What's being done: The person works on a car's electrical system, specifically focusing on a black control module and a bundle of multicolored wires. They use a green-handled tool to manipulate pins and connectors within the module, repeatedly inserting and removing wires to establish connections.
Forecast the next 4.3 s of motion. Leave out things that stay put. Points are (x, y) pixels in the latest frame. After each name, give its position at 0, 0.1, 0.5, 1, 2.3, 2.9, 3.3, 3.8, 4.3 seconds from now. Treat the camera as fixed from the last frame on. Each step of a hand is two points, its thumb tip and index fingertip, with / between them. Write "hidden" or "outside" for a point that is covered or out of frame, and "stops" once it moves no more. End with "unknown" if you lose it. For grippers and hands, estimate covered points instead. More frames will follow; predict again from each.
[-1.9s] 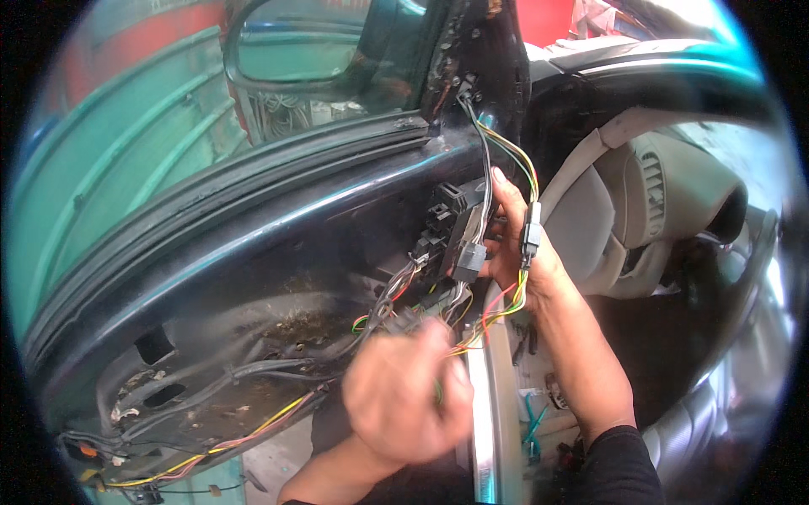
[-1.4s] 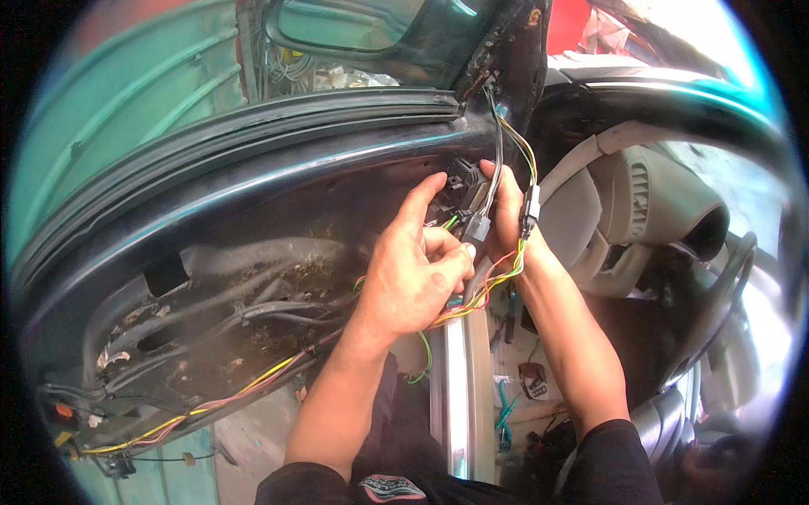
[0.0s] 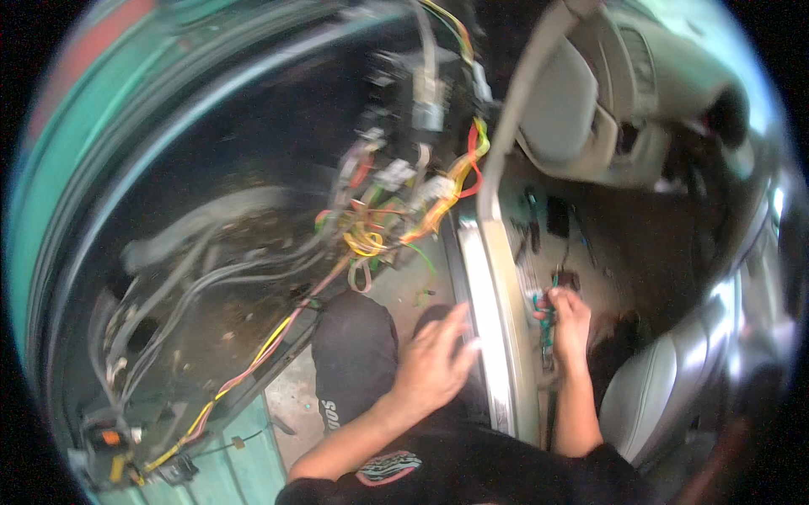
black control module: (407, 104) (407, 104) (396, 94) (392, 108) (403, 107) (401, 113) (401, 110) (414, 107) (391, 97)
green test probe with coiled cord: (546, 322) (516, 306) (340, 128) (353, 96) (364, 93) (357, 93) (355, 94) (359, 93) (351, 102)
left hand: (478, 347)/(462, 304) (510, 327)/(486, 271) (335, 189)/(323, 141) (340, 144)/(337, 116) (354, 159)/(347, 105) (348, 153)/(345, 104) (351, 153)/(345, 107) (358, 153)/(353, 107) (334, 162)/(332, 116)
right hand: (552, 291)/(542, 293) (523, 286)/(517, 275) (400, 88)/(431, 52) (395, 74)/(406, 63) (398, 61)/(419, 65) (400, 66)/(410, 63) (398, 58)/(414, 67) (414, 63)/(430, 71) (402, 93)/(421, 63)

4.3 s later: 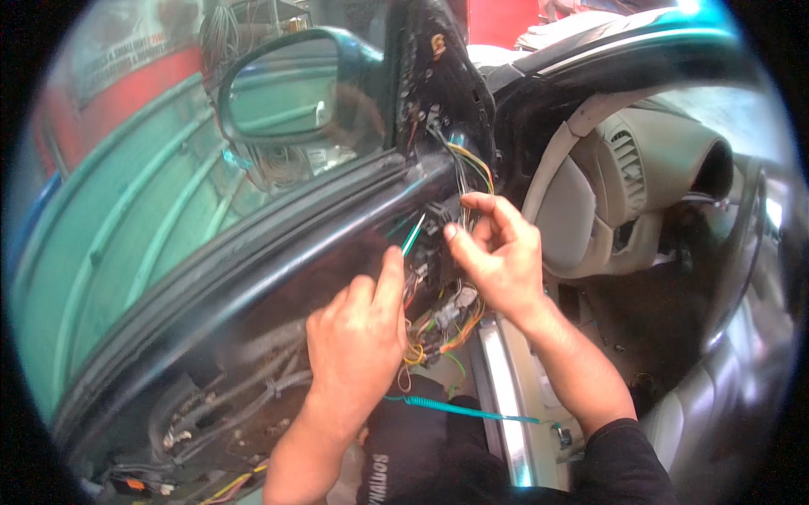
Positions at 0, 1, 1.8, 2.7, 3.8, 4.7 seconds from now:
black control module: (442, 240) (454, 230) (444, 248) (454, 253) stops
green test probe with coiled cord: (410, 241) (419, 244) (412, 251) (431, 328) (435, 301) (385, 356)
bundle of multicolored wires: (432, 331) (432, 331) (432, 331) (444, 329) (451, 293) (433, 351)
left hand: (395, 292)/(395, 254) (388, 310)/(397, 258) (398, 282)/(401, 245) (419, 361)/(418, 333) (428, 332)/(423, 303) (411, 356)/(371, 336)
right hand: (449, 233)/(464, 203) (456, 250)/(440, 227) (437, 212)/(450, 199) (451, 288)/(474, 273) (455, 270)/(473, 262) (453, 317)/(477, 323)

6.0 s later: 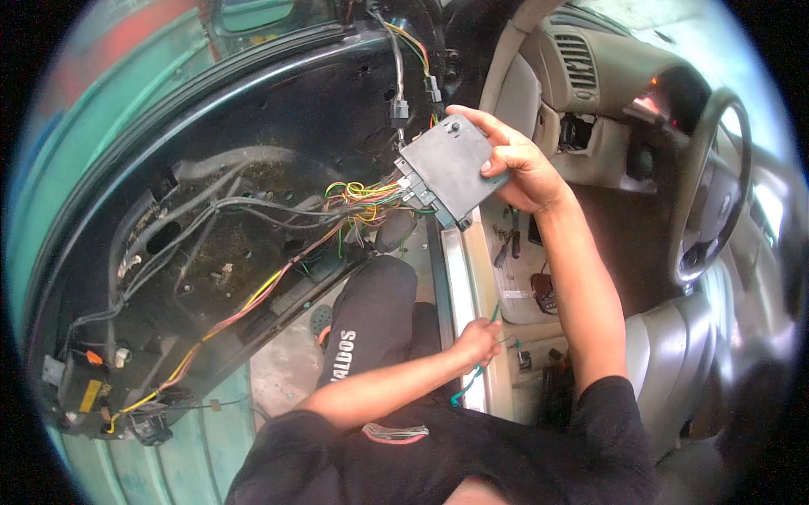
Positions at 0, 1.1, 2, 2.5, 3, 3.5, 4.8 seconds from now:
black control module: (451, 167) (436, 256) (436, 264) (406, 274) (409, 280) (386, 298) (375, 296)
green test probe with coiled cord: (492, 322) hidden (555, 325) stops
bundle of multicolored wires: (367, 202) (367, 202) (371, 198) (359, 213) (369, 210) (360, 230) (360, 230)
left hand: (502, 320)/(500, 330) (434, 294)/(415, 272) (407, 269)/(396, 259) (385, 278)/(378, 267) (391, 305)/(400, 251) (363, 320)/(364, 298) (383, 325)/(381, 330)
right hand: (492, 172)/(451, 115) (480, 253)/(462, 202) (468, 264)/(475, 222) (424, 260)/(436, 246) (439, 241)/(430, 250) (405, 315)/(412, 277) (409, 330)/(427, 279)

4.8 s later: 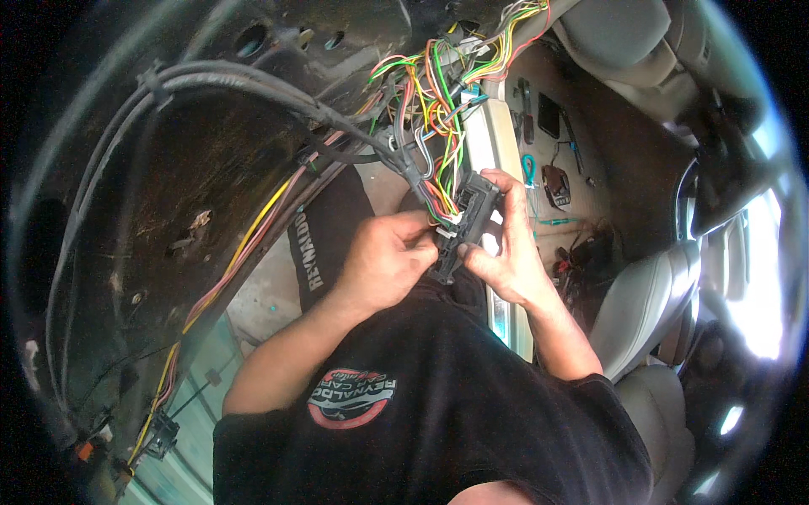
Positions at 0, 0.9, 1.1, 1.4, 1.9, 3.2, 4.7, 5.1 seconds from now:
black control module: (465, 225) (526, 253) (534, 235) (526, 240) (493, 255) (452, 248) (359, 216) (363, 213)
bundle of multicolored wires: (423, 120) (449, 93) (442, 84) (439, 85) (428, 86) (414, 100) (433, 120) (429, 119)
left hand: (432, 243)/(432, 250) (469, 248)/(518, 203) (464, 240)/(506, 202) (468, 234)/(496, 214) (474, 217)/(473, 209) (388, 273)/(376, 238) (367, 233)/(327, 189) (362, 233)/(335, 189)
right hand: (466, 248)/(487, 180) (512, 269)/(546, 219) (503, 266)/(544, 215) (498, 270)/(542, 216) (505, 235)/(506, 201) (443, 285)/(484, 186) (388, 221)/(380, 217) (396, 216)/(384, 221)

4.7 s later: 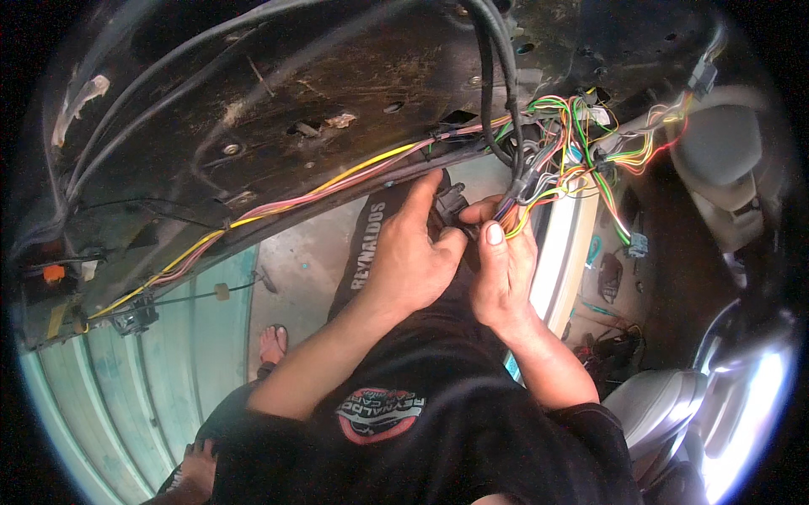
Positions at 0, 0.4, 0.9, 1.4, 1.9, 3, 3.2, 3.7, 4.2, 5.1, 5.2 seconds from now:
black control module: (450, 212) (456, 210) (450, 214) (463, 222) (464, 231) (430, 256) (433, 253) (423, 246) (419, 214) (419, 188) (416, 191)
bundle of multicolored wires: (556, 158) (554, 155) (553, 155) (564, 159) (568, 152) (560, 130) (559, 125) (551, 126) (562, 142) (557, 137) (556, 135)
left hand: (451, 230)/(432, 175) (446, 228)/(442, 177) (434, 231)/(440, 185) (475, 231)/(469, 195) (463, 177)/(466, 198) (438, 305)/(424, 229) (431, 279)/(417, 231) (409, 270)/(414, 200) (416, 229)/(391, 189) (412, 198)/(411, 199) (405, 202)/(395, 199)
right hand: (484, 224)/(474, 219) (492, 223)/(475, 225) (485, 220)/(471, 225) (503, 224)/(492, 226) (495, 205)/(481, 213) (452, 278)/(493, 231) (448, 274)/(478, 224) (447, 261)/(461, 226) (444, 237)/(459, 223) (441, 224)/(458, 214) (440, 220)/(462, 208)

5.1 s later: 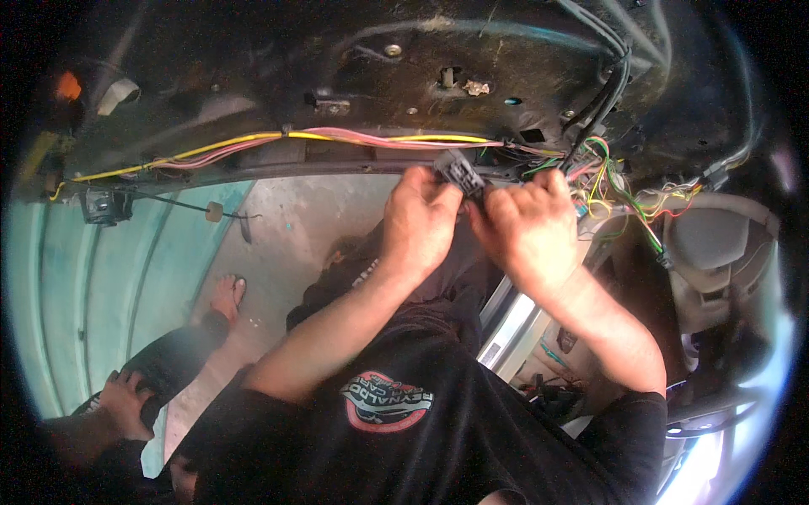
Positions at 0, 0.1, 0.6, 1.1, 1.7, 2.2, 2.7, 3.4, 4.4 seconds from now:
black control module: (463, 179) (460, 181) (442, 188) (457, 170) (449, 165) (442, 165) hidden hidden (468, 173)
bundle of multicolored wires: (594, 179) (594, 177) (587, 162) (590, 157) (589, 152) (586, 148) (542, 119) (593, 169) (593, 169)
left hand: (449, 187)/(444, 189) (442, 188)/(430, 183) (433, 229)/(457, 209) (434, 192)/(459, 175) (447, 210)/(475, 193) (447, 206)/(478, 190) (435, 199)/(453, 171) (375, 168)/(374, 135) (436, 230)/(458, 216)
right hand: (478, 215)/(497, 212) (478, 211)/(502, 207) (490, 206)/(472, 173) (503, 199)/(500, 183) (498, 191)/(496, 176) (489, 183)/(495, 177) (462, 168)/(445, 147) (487, 222)/(493, 202) (551, 344)/(553, 342)

